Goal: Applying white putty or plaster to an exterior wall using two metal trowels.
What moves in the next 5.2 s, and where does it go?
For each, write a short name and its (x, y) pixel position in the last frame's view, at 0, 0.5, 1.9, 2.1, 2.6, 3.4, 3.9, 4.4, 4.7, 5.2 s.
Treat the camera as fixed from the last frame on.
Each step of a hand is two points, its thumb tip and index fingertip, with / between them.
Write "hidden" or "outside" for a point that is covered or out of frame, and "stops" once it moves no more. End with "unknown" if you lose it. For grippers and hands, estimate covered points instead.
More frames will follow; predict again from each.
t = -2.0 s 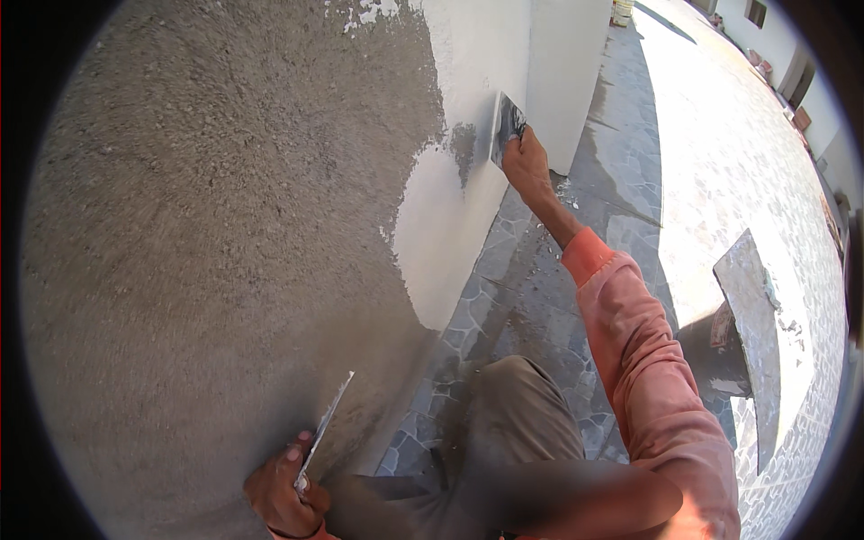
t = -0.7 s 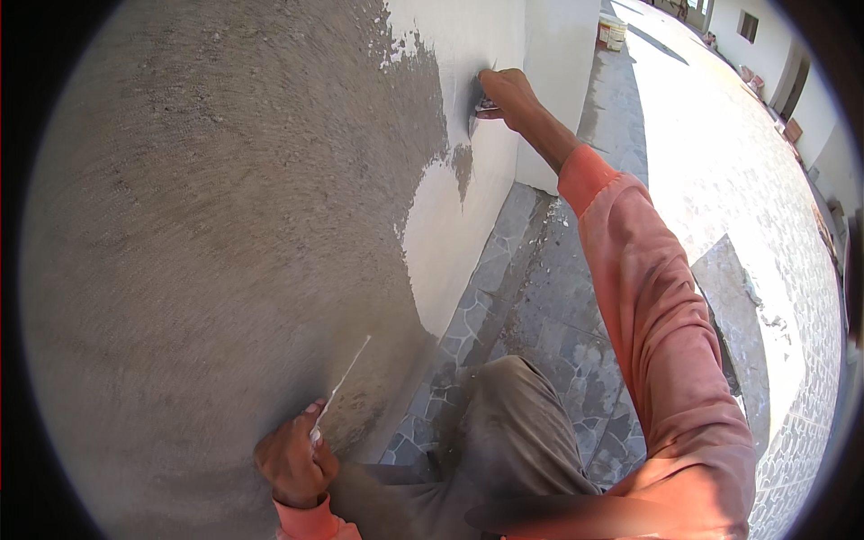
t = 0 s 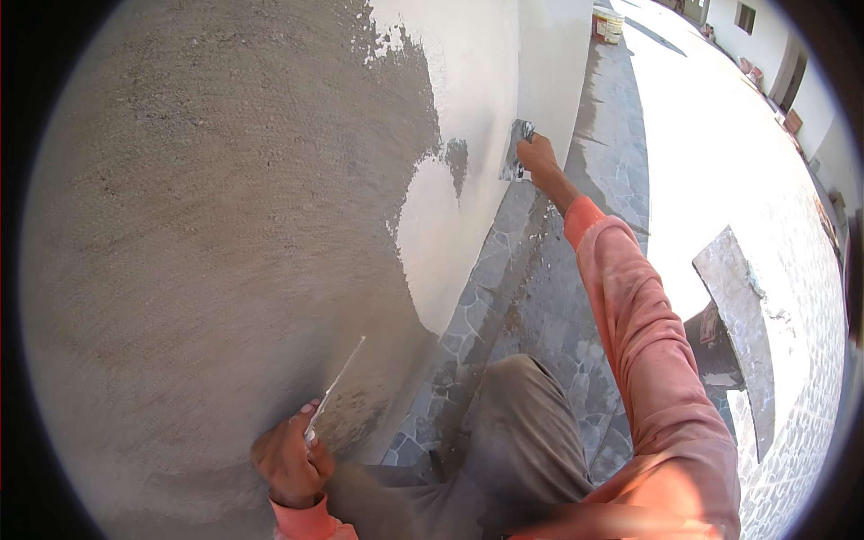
small dark metal putty blade: (517, 151) (490, 136) (464, 114) (509, 152) (484, 423) (768, 309) (755, 300) (763, 301) (759, 300) (748, 319)
large silver metal putty blade: (335, 386) (338, 388) (328, 380) (363, 375) (467, 317) (483, 389) (468, 376) (481, 381) (482, 386) (505, 392)
left hand: (305, 432)/(297, 412) (305, 432)/(300, 413) (305, 417)/(296, 399) (325, 388)/(331, 369) (435, 352)/(456, 345) (441, 376)/(457, 359) (429, 366)/(438, 348) (438, 368)/(452, 357) (442, 372)/(456, 364) (467, 376)/(482, 369)
right hand: (515, 145)/(512, 143) (488, 143)/(489, 132) (479, 97)/(472, 100) (548, 140)/(531, 129) (518, 453)/(487, 453) (775, 340)/(773, 314) (765, 330)/(759, 312) (774, 321)/(766, 302) (771, 317)/(762, 302) (759, 325)/(753, 319)

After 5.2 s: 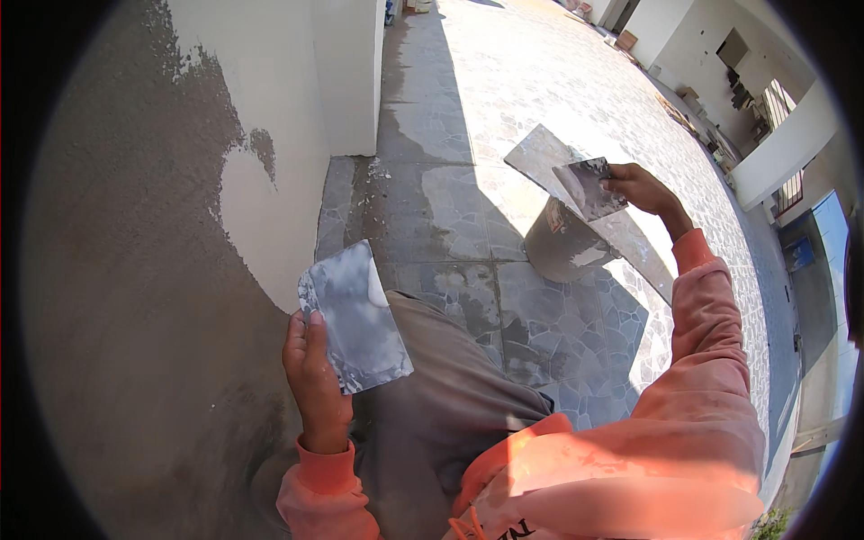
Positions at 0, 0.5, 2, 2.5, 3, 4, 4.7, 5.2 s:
small dark metal putty blade: (590, 188) (354, 328) (380, 267) (342, 206) (348, 157) (279, 106) (289, 200) (272, 132)
large silver metal putty blade: (354, 317) (322, 290) (332, 271) (307, 300) (358, 281) (319, 305) (316, 305) (323, 301)
left hand: (312, 314)/(325, 304) (311, 314)/(324, 297) (336, 328)/(323, 291) (295, 325)/(280, 296) (331, 314)/(321, 292) (316, 327)/(303, 310) stops
right hand: (604, 188)/(596, 187) (414, 335)/(361, 328) (399, 255)/(385, 242) (355, 194)/(348, 192) (340, 164)/(339, 165) (291, 88)/(288, 96) (290, 180)/(289, 186) (264, 111)/(269, 119)

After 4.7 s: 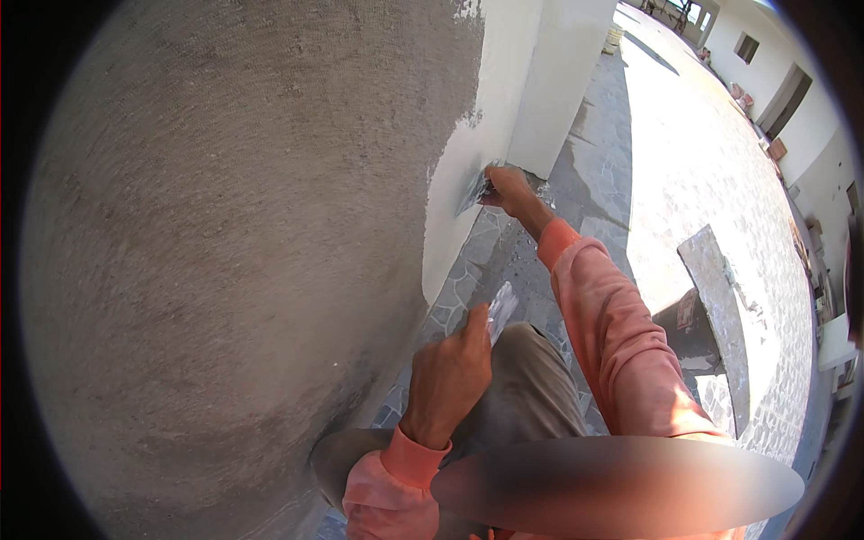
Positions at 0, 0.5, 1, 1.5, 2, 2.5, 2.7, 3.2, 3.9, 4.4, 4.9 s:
small dark metal putty blade: (477, 189) (496, 119) (521, 84) (496, 223) (475, 204) (488, 144) (478, 122) (526, 109) (527, 338) (572, 334) (526, 322)
large silver metal putty blade: (499, 312) (513, 313) (511, 312) (506, 311) (499, 310) (504, 313) (503, 312) (474, 318) (474, 309) (462, 291) (498, 292)
left hand: (487, 332)/(484, 310) (496, 334)/(492, 313) (493, 333)/(488, 311) (491, 332)/(486, 309) (485, 331)/(480, 310) (491, 332)/(484, 309) (489, 331)/(484, 309) (453, 307)/(449, 295) (446, 305)/(467, 299) (432, 306)/(428, 286) (480, 337)/(478, 305)
right hand: (486, 170)/(482, 175) (497, 95)/(497, 105) (538, 74)/(532, 78) (495, 211)/(494, 214) (478, 188)/(478, 193) (489, 127)/(484, 138) (486, 91)/(483, 105) (565, 98)/(549, 95) (551, 376)/(525, 365) (589, 352)/(579, 339) (544, 320)/(534, 312)

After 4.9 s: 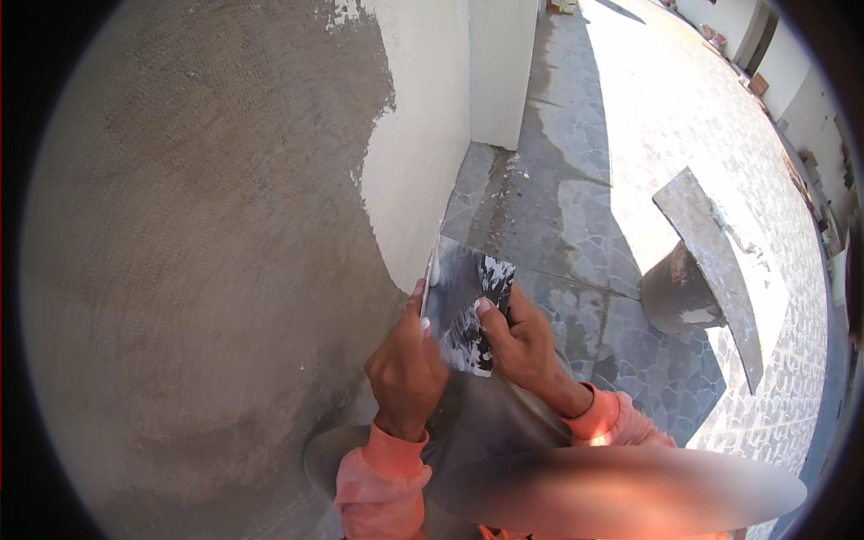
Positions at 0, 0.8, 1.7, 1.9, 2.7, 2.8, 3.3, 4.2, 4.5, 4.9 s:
small dark metal putty blade: (467, 305) (470, 99) (461, 108) (453, 100) (386, 109) (388, 130) (498, 193) (531, 279) (522, 228) (498, 176)
large silver metal putty blade: (429, 281) (319, 324) (331, 325) (328, 325) (329, 308) (326, 311) (377, 314) (405, 328) (375, 341) (332, 350)
left hand: (420, 328)/(409, 297) (295, 369)/(277, 349) (304, 370)/(285, 351) (304, 367)/(286, 348) (303, 348)/(294, 326) (303, 348)/(291, 326) (332, 316)/(344, 308) (364, 314)/(379, 307) (332, 331)/(345, 317) (285, 365)/(292, 352)
right hand: (484, 301)/(476, 294) (474, 97)/(473, 93) (461, 100)/(458, 103) (455, 98)/(452, 98) (386, 130)/(396, 110) (400, 128)/(400, 117) (523, 202)/(515, 176) (563, 311)/(538, 287) (531, 238)/(525, 224) (495, 177)/(492, 177)

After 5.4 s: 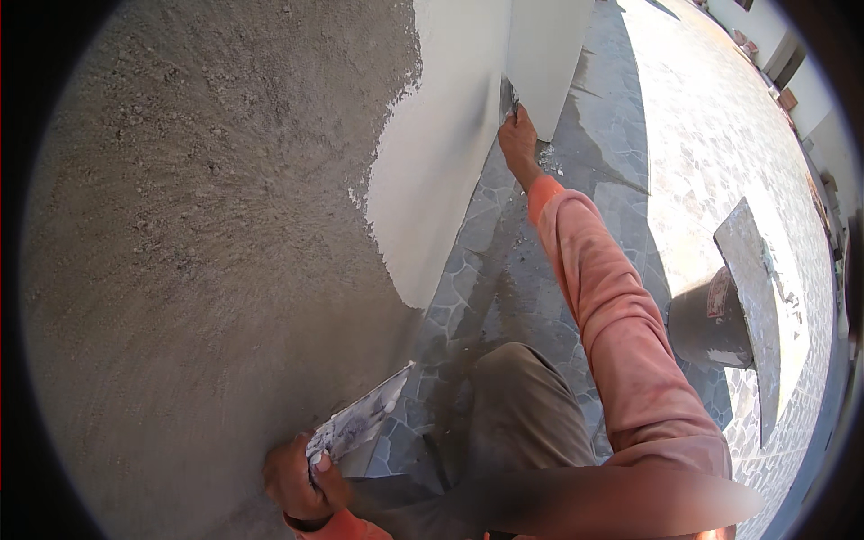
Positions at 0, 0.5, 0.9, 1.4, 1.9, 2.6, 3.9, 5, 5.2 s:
small dark metal putty blade: (505, 103) (485, 116) (482, 127) (459, 151) (440, 198) (499, 158) (444, 193) (496, 242) (471, 253)
large silver metal putty blade: (359, 418) (359, 412) (367, 406) (365, 411) (360, 413) (368, 410) (365, 406) (369, 399) (361, 398)
left hand: (319, 458)/(302, 433) (325, 448)/(309, 423) (330, 442)/(315, 416) (328, 435)/(318, 416) (327, 436)/(315, 415) (331, 447)/(318, 424) (334, 429)/(325, 412) stops
right hand: (511, 112)/(515, 102) (490, 128)/(491, 113) (480, 146)/(478, 130) (455, 177)/(456, 152) (451, 220)/(451, 196) (499, 168)/(499, 169) (439, 204)/(448, 190) (499, 242)/(496, 239) (482, 250)/(479, 248)

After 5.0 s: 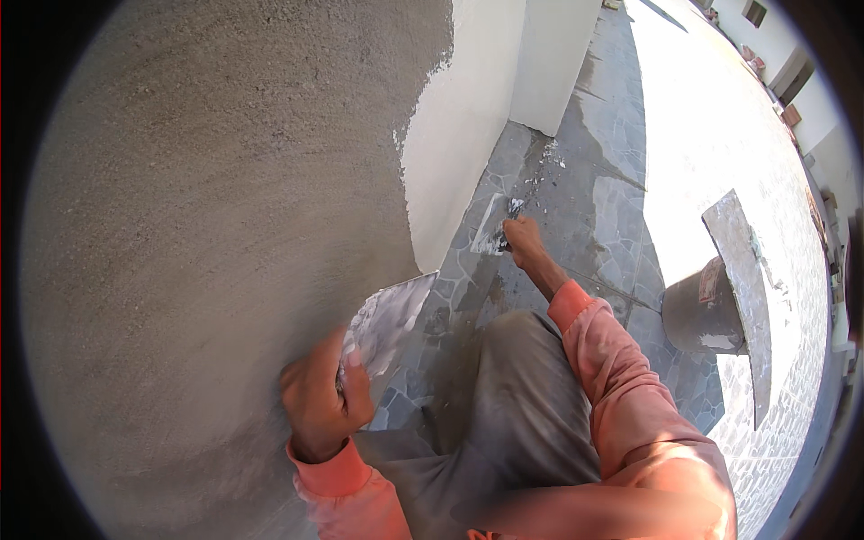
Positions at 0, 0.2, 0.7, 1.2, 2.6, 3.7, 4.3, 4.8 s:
small dark metal putty blade: (497, 224) (473, 236) (457, 221) (445, 192) (535, 322) (616, 268) (778, 271) (750, 256)
large silver metal putty blade: (386, 324) (378, 324) (384, 323) (391, 328) (443, 324) (426, 321) (420, 335) (405, 327)
left hand: (347, 356)/(343, 330) (348, 353)/(340, 332) (351, 352)/(344, 332) (358, 347)/(353, 326) (400, 313)/(417, 309) (380, 309)/(397, 293) (385, 349)/(370, 306) (362, 318)/(357, 298)
right hand: (499, 224)/(496, 221) (483, 234)/(479, 232) (458, 211)/(453, 212) (446, 174)/(446, 181) (548, 343)/(537, 320) (640, 265)/(629, 252) (783, 287)/(782, 269) (762, 269)/(754, 255)

